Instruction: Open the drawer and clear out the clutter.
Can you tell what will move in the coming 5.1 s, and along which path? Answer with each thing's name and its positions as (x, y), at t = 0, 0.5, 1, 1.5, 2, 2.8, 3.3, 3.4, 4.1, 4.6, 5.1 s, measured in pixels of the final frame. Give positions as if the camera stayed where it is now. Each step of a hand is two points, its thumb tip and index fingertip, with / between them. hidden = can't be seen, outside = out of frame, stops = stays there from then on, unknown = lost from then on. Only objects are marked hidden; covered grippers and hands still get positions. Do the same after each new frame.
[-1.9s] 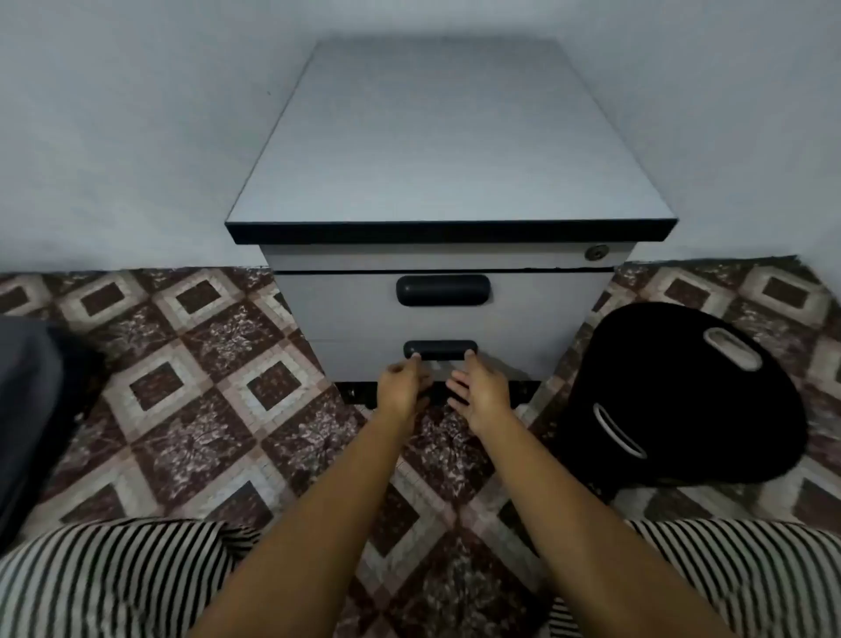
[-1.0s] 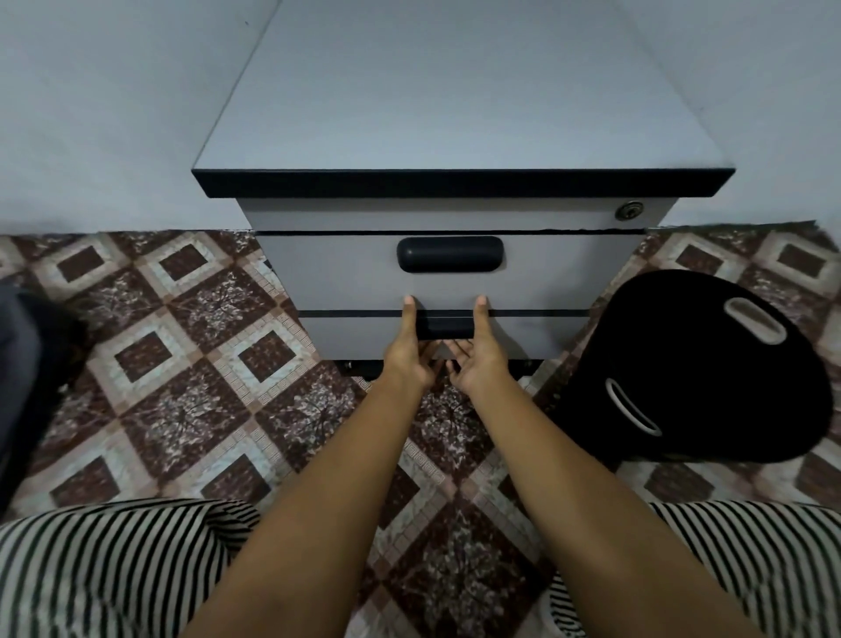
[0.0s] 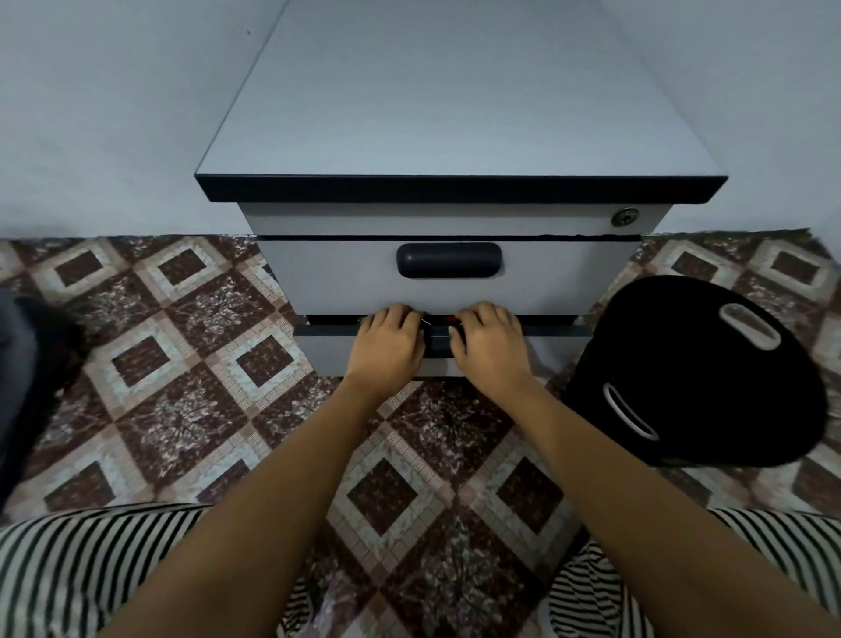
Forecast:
grey drawer with black handle: (443, 342) (442, 350) (444, 396) (446, 419) (444, 438) stops
red and white DIY stationery wrapper: hidden (445, 424) (445, 424) (445, 424) (445, 424) (445, 424) (445, 424) (445, 424) (447, 448) (457, 448) (452, 435)
blue and white blister cards: hidden hidden (360, 427) (360, 427) (360, 427) (360, 427) (356, 410) (357, 405) (373, 417) (379, 435) (396, 410)
left hand: (418, 333)/(410, 329) (417, 344)/(410, 335) (421, 426)/(415, 407) (418, 473)/(415, 446) (416, 507)/(414, 480) (416, 496)/(412, 474) (399, 424)/(354, 383) (404, 427)/(353, 395) (365, 410)/(362, 395) (364, 416)/(368, 412) (390, 396)/(384, 384)
right hand: (457, 337)/(466, 327) (452, 342)/(460, 334) (454, 423)/(460, 409) (455, 471)/(460, 448) (456, 508)/(459, 479) (464, 491)/(468, 474) (507, 405)/(509, 419) (500, 407)/(504, 420) (458, 436)/(463, 428) (450, 439)/(459, 439) (460, 421)/(465, 419)

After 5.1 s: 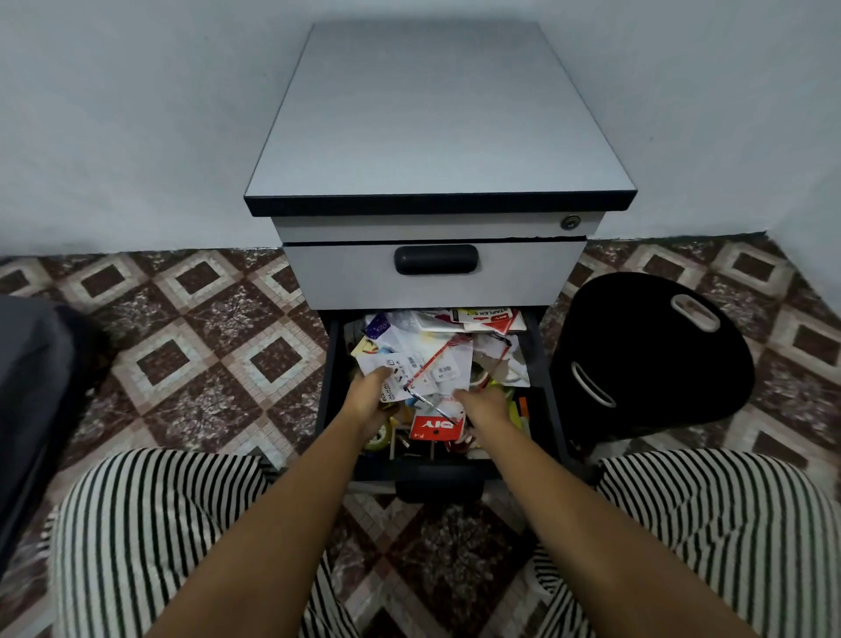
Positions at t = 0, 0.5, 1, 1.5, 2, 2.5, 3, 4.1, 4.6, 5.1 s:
red and white DIY stationery wrapper: (442, 397) (444, 397) (495, 425) (617, 406) (703, 367) hidden hidden hidden hidden hidden
blue and white blister cards: (397, 376) (406, 381) (432, 401) (544, 380) (650, 342) hidden hidden hidden hidden hidden
bunch of red and white stapler packaging: (484, 320) (484, 320) (484, 320) (484, 320) (484, 320) (484, 320) (484, 320) (478, 323) (463, 333) (459, 357)
white wrapper with purple header: (397, 329) (397, 329) (397, 329) (397, 329) (397, 329) (397, 329) (397, 329) (397, 330) (392, 348) (388, 382)
left hand: (391, 374)/(386, 366) (401, 383)/(400, 381) (422, 389)/(423, 388) (510, 361)/(513, 361) (608, 340)/(612, 351) (601, 344)/(591, 351) (517, 349)/(521, 342) (437, 349)/(434, 312) (434, 399)/(426, 362) (431, 421)/(425, 405)
right hand: (451, 396)/(455, 395) (448, 398)/(446, 394) (491, 402)/(489, 391) (588, 392)/(585, 384) (679, 381)/(674, 373) (676, 368)/(674, 376) (534, 354)/(530, 339) (461, 352)/(458, 307) (470, 412)/(463, 370) (468, 427)/(457, 400)

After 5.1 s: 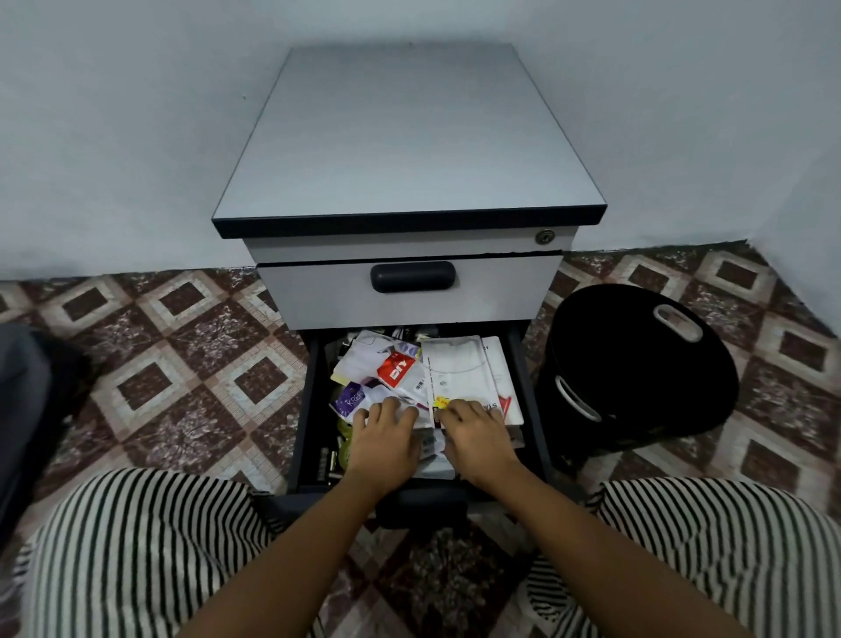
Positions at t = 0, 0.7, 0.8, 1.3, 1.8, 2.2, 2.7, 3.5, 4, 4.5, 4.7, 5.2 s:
bunch of red and white stapler packaging: (440, 375) (441, 381) (440, 380) (446, 390) (440, 391) (445, 391) (432, 394) (442, 391) (460, 379) (475, 359) (505, 356) (607, 361)
white wrapper with purple header: (368, 403) (361, 405) (361, 405) (361, 405) hidden hidden hidden (390, 421) (403, 418) (408, 412) (401, 407) (385, 395)
left hand: (413, 442)/(407, 425) (409, 375)/(372, 367) (413, 382)/(371, 373) (408, 392)/(390, 375) (378, 373)/(362, 372) (387, 376)/(388, 380) (373, 395)/(378, 390) (355, 383)/(364, 387) (377, 353)/(383, 351) (407, 350)/(416, 351) (442, 352)/(450, 349) (559, 357)/(561, 352)
right hand: (451, 447)/(439, 419) (458, 391)/(497, 370) (455, 397)/(499, 371) (449, 411)/(487, 387) (467, 410)/(489, 384) (476, 414)/(489, 393) (476, 413)/(482, 394) (497, 407)/(498, 390) (518, 410)/(511, 393) (526, 392)/(517, 375) (560, 392)/(547, 370) (659, 403)/(661, 388)

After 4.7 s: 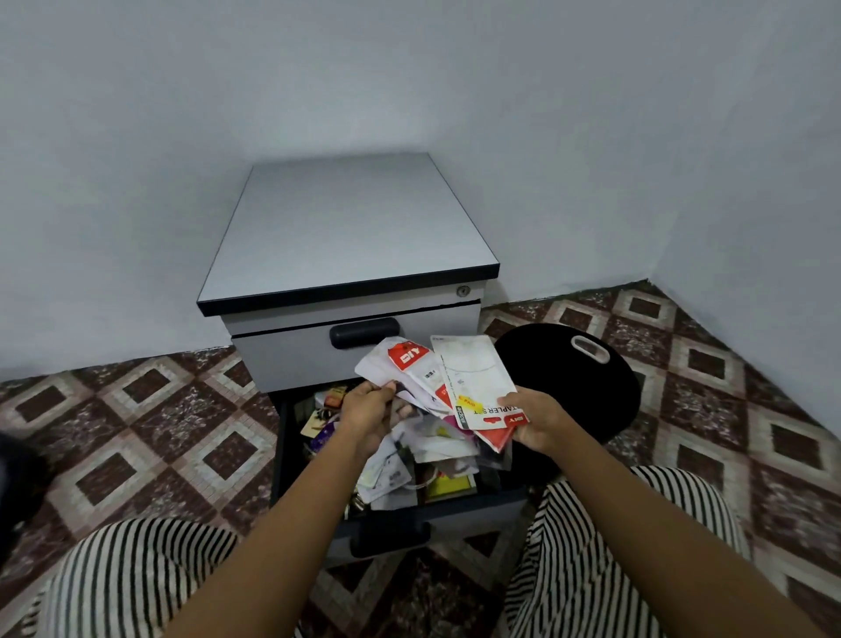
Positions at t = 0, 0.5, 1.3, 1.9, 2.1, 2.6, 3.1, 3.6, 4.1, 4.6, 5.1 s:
bunch of red and white stapler packaging: (447, 385) (530, 381) (545, 415) hidden hidden hidden hidden hidden hidden hidden hidden
white wrapper with purple header: (368, 447) (353, 438) (353, 438) (353, 438) (353, 438) (344, 440) (351, 441) (368, 421) (396, 399) (449, 388) (525, 373)
white card packet with purple label: hidden (427, 406) (427, 406) (427, 406) (427, 406) (424, 411) (423, 413) (423, 403) (433, 386) (485, 379) (561, 367)
left hand: (395, 387)/(401, 384) (490, 382)/(494, 379) (512, 370)/(505, 373) (420, 424)/(426, 418) (400, 443)/(398, 428) (384, 460)/(357, 428) (377, 471)/(362, 433) (354, 447)/(364, 418) (372, 414)/(383, 396) (425, 395)/(432, 378) (507, 382)/(511, 373)
right hand: (494, 409)/(484, 394) (574, 410)/(573, 397) (589, 392)/(589, 398) (447, 437)/(444, 410) (432, 457)/(425, 417) (439, 454)/(426, 410) (428, 450)/(423, 413) (431, 445)/(427, 406) (464, 441)/(451, 406) (503, 413)/(499, 386) (578, 384)/(578, 379)

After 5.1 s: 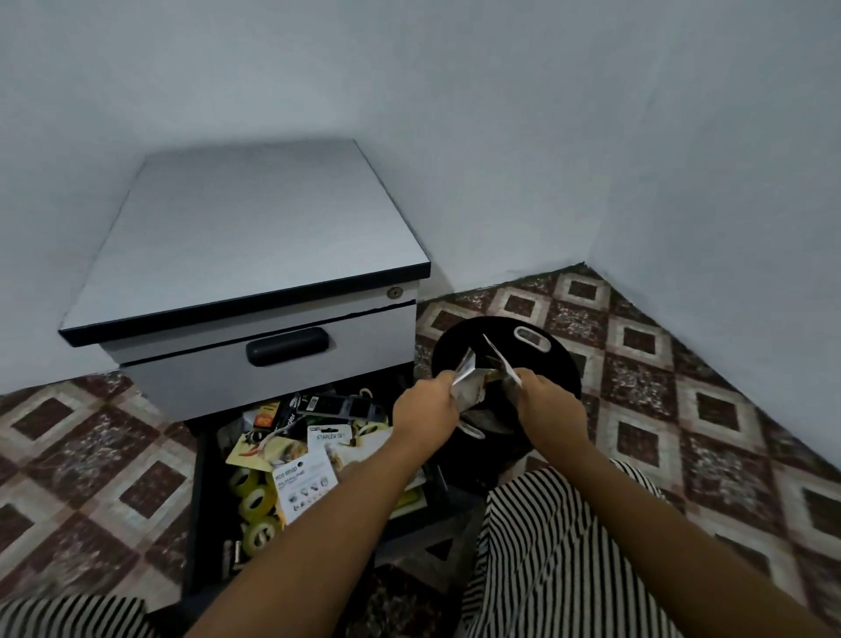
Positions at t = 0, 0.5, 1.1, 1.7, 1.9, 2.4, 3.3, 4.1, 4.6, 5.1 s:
white wrapper with purple header: (465, 378) (503, 356) (473, 397) hidden hidden hidden hidden hidden hidden hidden
white card packet with purple label: (503, 364) (517, 372) (493, 393) (490, 398) (490, 398) (490, 398) (490, 398) hidden hidden hidden
white printed eco-shop cards: (306, 479) (306, 479) (306, 479) (306, 479) (315, 480) (311, 477) (331, 479) (294, 452) (328, 438) (457, 384)
torn white blister pack: (361, 454) (361, 454) (361, 454) (361, 454) (380, 445) (381, 447) (380, 441) (373, 408) (416, 396) (497, 369)
left hand: (447, 388)/(452, 377) (494, 375)/(494, 357) (466, 414)/(462, 379) (333, 480)/(319, 447) (329, 494)/(301, 453) (327, 502)/(294, 456) (330, 489)/(325, 484) (293, 461)/(296, 450) (324, 440)/(329, 429) (452, 385)/(453, 381)
right hand: (520, 384)/(520, 377) (525, 388)/(523, 366) (492, 402)/(496, 380) (372, 468)/(363, 429) (367, 486)/(359, 434) (384, 466)/(379, 455) (380, 493)/(364, 451) (408, 456)/(389, 429) (452, 425)/(443, 405) (528, 382)/(523, 377)

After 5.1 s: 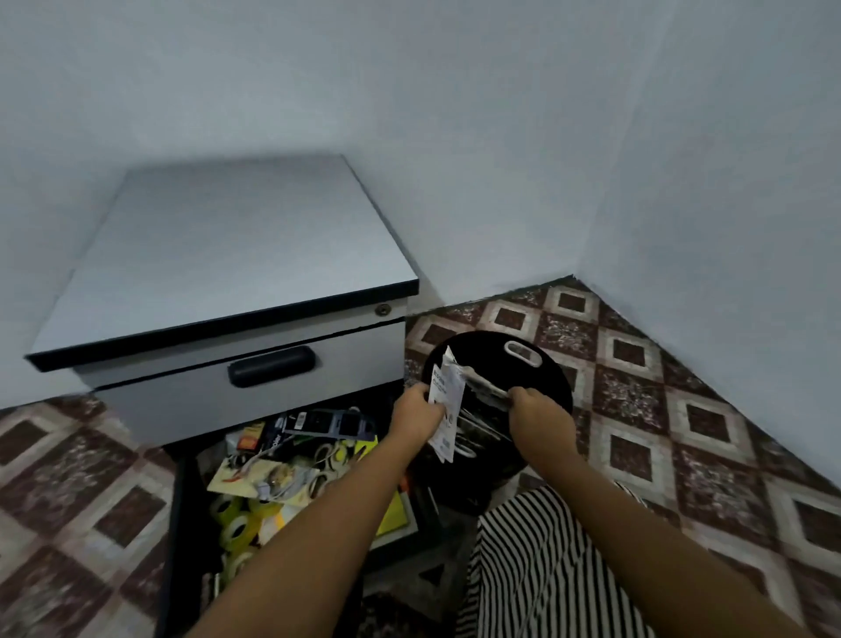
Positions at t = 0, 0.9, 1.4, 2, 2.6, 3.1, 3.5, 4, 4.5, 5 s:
pale yellow blister card: (256, 479) (256, 479) (256, 479) (278, 482) (292, 475) (310, 482) (321, 478) (399, 443) (496, 403) (473, 423)
dark blue barcode blister card: (323, 424) (323, 424) (323, 424) (320, 421) (321, 433) (324, 453) (331, 457) (402, 424) (502, 395) (482, 417)
left hand: (440, 404)/(441, 400) (432, 413)/(422, 395) (307, 487)/(299, 459) (285, 497)/(285, 442) (284, 495)/(282, 449) (274, 514)/(297, 468) (293, 529)/(308, 482) (377, 451)/(387, 424) (478, 401)/(480, 366) (448, 430)/(450, 390)
right hand: (517, 400)/(513, 395) (454, 418)/(457, 399) (354, 448)/(349, 427) (341, 453)/(336, 415) (352, 449)/(350, 429) (345, 471)/(319, 450) (361, 470)/(337, 453) (437, 448)/(426, 437) (529, 415)/(522, 392) (507, 428)/(498, 389)

